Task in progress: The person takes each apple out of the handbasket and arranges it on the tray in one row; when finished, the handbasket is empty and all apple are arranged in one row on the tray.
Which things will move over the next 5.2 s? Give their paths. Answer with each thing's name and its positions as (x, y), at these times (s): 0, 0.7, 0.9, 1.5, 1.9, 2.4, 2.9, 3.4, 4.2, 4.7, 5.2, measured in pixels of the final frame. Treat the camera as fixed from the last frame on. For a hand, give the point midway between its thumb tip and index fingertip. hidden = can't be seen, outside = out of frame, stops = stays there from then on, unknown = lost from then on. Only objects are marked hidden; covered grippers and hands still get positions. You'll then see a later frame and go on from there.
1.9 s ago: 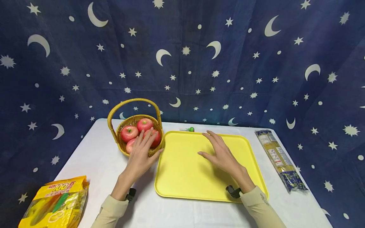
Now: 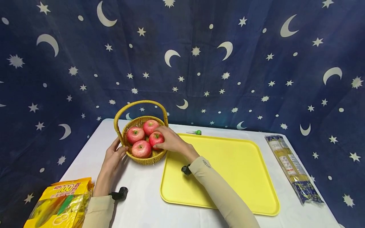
red apple: (157, 140) (156, 140) (157, 139) (170, 141) (181, 148) (180, 152) stops
right hand: (154, 139) (154, 140) (154, 139) (166, 141) (178, 147) (177, 152) (176, 151) (164, 142) (143, 145) (140, 148) (144, 144)

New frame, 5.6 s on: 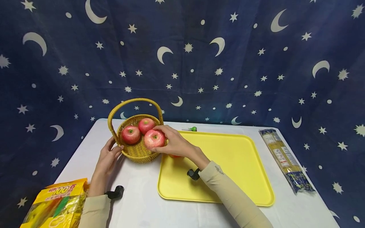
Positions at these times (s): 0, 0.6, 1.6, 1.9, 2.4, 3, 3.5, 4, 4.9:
red apple: (155, 140) (178, 140) (204, 150) (204, 151) (202, 151) stops
right hand: (153, 140) (178, 139) (204, 149) (204, 150) (201, 150) (196, 139) (169, 134) (149, 133) (141, 129)

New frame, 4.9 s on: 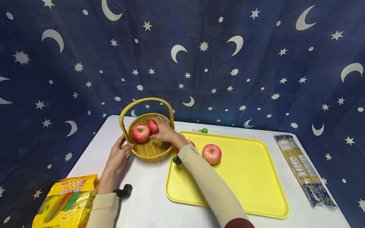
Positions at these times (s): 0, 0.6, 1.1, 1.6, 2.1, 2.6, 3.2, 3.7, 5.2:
red apple: (156, 125) (159, 133) (157, 134) (160, 137) (178, 142) (204, 146) (232, 153) (235, 157) (236, 159)
right hand: (151, 128) (156, 132) (154, 134) (156, 136) (174, 142) (199, 146) (229, 153) (232, 157) (185, 140)

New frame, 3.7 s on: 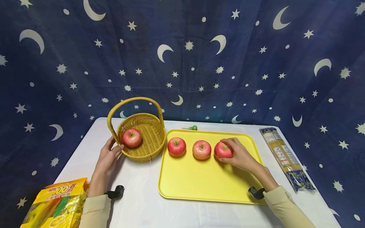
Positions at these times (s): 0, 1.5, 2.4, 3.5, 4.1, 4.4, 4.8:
red apple: (132, 138) (132, 138) (132, 138) (133, 139) (140, 138) (149, 139) (170, 141)
right hand: (221, 151) (175, 137) (136, 136) (133, 137) (141, 136) (152, 137) (173, 140)

